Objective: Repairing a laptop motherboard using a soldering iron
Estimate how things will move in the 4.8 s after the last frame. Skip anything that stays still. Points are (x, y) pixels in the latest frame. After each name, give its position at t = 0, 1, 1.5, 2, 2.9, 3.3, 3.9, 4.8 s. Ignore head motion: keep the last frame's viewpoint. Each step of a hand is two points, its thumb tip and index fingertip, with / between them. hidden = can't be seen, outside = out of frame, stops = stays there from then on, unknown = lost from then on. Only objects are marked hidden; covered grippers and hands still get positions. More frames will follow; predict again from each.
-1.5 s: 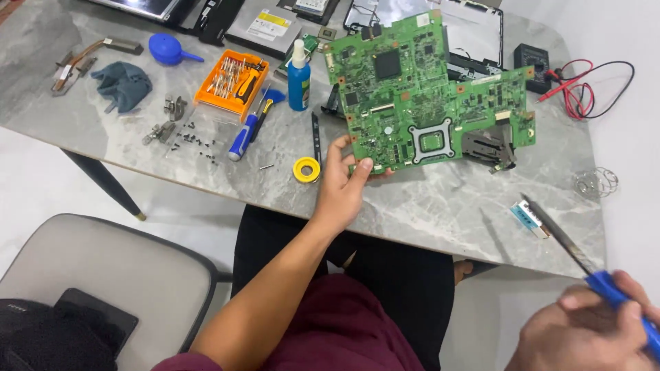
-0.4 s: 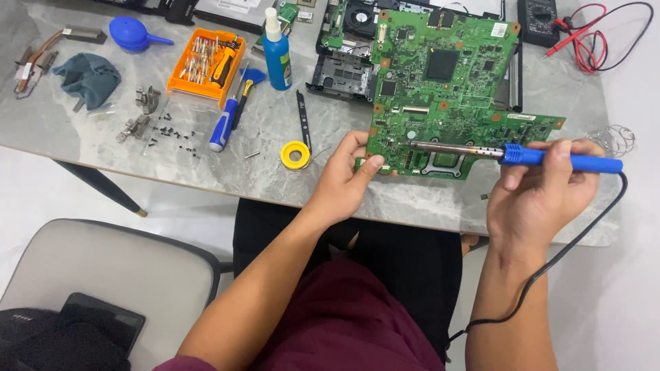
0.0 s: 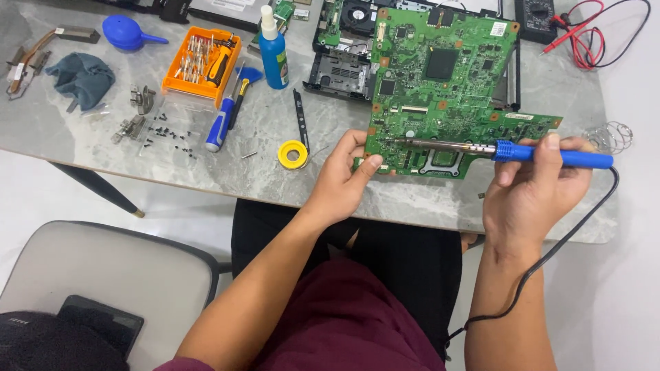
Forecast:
blue-handled soldering iron: (503, 150) (498, 156) (490, 165) (485, 170) (482, 174) (479, 177) (479, 177) (548, 173)
right hand: (550, 136)/(557, 151) (544, 146)/(553, 161) (530, 161)/(539, 172) (524, 166)/(528, 175) (521, 174)/(527, 184) (523, 176)/(520, 194) (518, 174)/(516, 188) (601, 176)/(594, 188)

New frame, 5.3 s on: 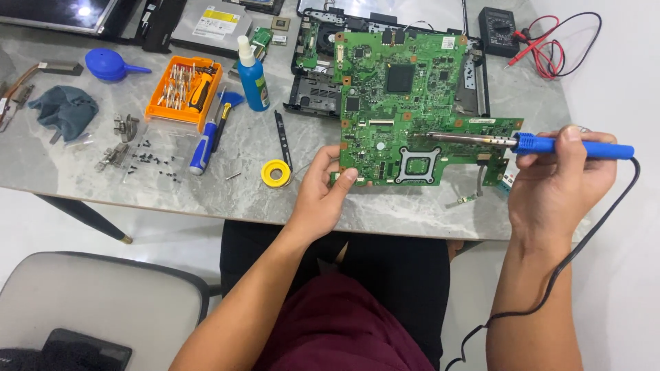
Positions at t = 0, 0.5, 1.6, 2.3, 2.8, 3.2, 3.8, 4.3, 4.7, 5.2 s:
blue-handled soldering iron: (523, 143) (520, 141) (519, 141) (514, 142) (510, 145) (505, 157) (533, 159) (445, 221) (440, 214) (442, 212)
right hand: (569, 129)/(575, 142) (562, 125)/(570, 139) (557, 128)/(568, 137) (555, 132)/(569, 139) (550, 136)/(555, 151) (540, 149)/(558, 148) (578, 166)/(595, 168) (440, 257)/(459, 261) (438, 246)/(457, 252) (441, 244)/(460, 252)

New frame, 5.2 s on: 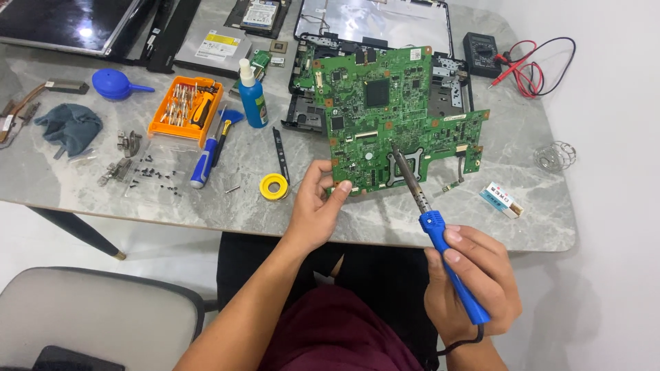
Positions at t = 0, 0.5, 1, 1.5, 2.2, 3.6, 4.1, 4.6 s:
green laptop motherboard: (392, 121) (390, 119) (388, 122) (381, 122) (417, 40) (344, 29) (353, 4) (367, 131)
blue-handled soldering iron: (431, 221) (423, 223) (552, 203) (544, 88) (530, 78) (529, 191) (493, 195) (538, 166)
left hand: (347, 183)/(342, 170) (345, 182)/(340, 170) (344, 180)/(340, 163) (342, 187)/(333, 162) (330, 37)/(352, 10) (331, 77)/(323, 54) (331, 49)/(319, 28) (350, 150)/(346, 142)
right hand: (431, 251)/(449, 257) (420, 253)/(436, 259) (538, 223)/(544, 235) (466, 156)/(514, 90) (428, 151)/(472, 102) (494, 241)/(487, 204) (469, 236)/(460, 211) (490, 206)/(484, 184)

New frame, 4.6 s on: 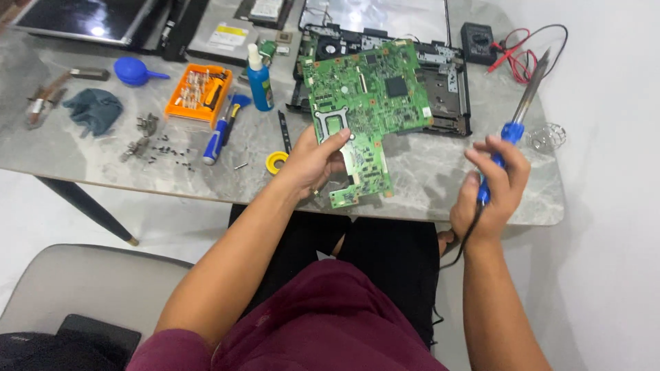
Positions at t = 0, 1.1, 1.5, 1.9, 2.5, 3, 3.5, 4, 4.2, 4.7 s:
green laptop motherboard: (363, 111) (378, 121) stops
blue-handled soldering iron: (513, 132) (426, 108) (423, 109) (422, 107) (449, 131) (461, 217) (401, 215) (398, 217) stops
yellow solder wire spool: (276, 162) (276, 162) (276, 162) (276, 162) (261, 149) (336, 142) (347, 142) (356, 143) stops
left hand: (347, 127)/(344, 122) (370, 125)/(365, 122) (352, 123)/(333, 103) (286, 110)/(279, 85) (275, 154)/(276, 142) (349, 142)/(349, 140) (364, 141)/(366, 137) (369, 143)/(365, 140) stops
right hand: (471, 171)/(466, 152) (398, 138)/(395, 137) (396, 138)/(396, 136) (392, 138)/(395, 133) (444, 164)/(441, 158) (462, 249)/(457, 248) (403, 241)/(389, 238) (402, 242)/(388, 241) (402, 241)/(389, 240) (398, 241)/(385, 245)

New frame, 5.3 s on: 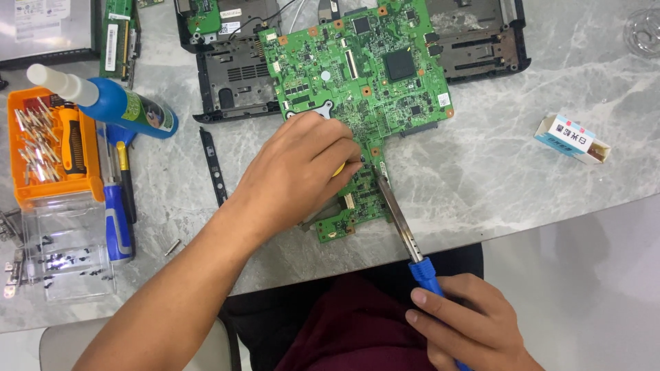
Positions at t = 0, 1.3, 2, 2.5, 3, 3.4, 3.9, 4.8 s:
blue-handled soldering iron: (422, 270) (423, 270) (422, 270) (423, 270) (421, 268) (423, 268) (430, 266) (450, 269)
right hand: (425, 321)/(416, 312) (434, 322)/(414, 314) (434, 319)/(412, 315) (434, 319)/(414, 317) (431, 314)/(415, 314) (434, 316)/(417, 315) (443, 314)/(423, 318) (472, 320)/(452, 325)

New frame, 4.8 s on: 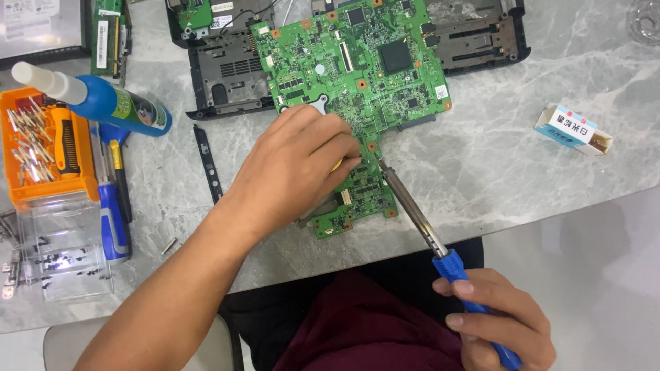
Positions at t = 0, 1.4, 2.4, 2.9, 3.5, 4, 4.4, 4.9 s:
blue-handled soldering iron: (449, 265) (427, 267) (421, 266) (421, 265) (422, 267) (430, 269) stops
right hand: (471, 317)/(451, 322) (436, 318)/(420, 317) (429, 315)/(414, 316) (436, 313)/(413, 317) (434, 311)/(417, 316) (439, 318)/(422, 319) (441, 319)/(424, 321) (439, 310)/(423, 318)

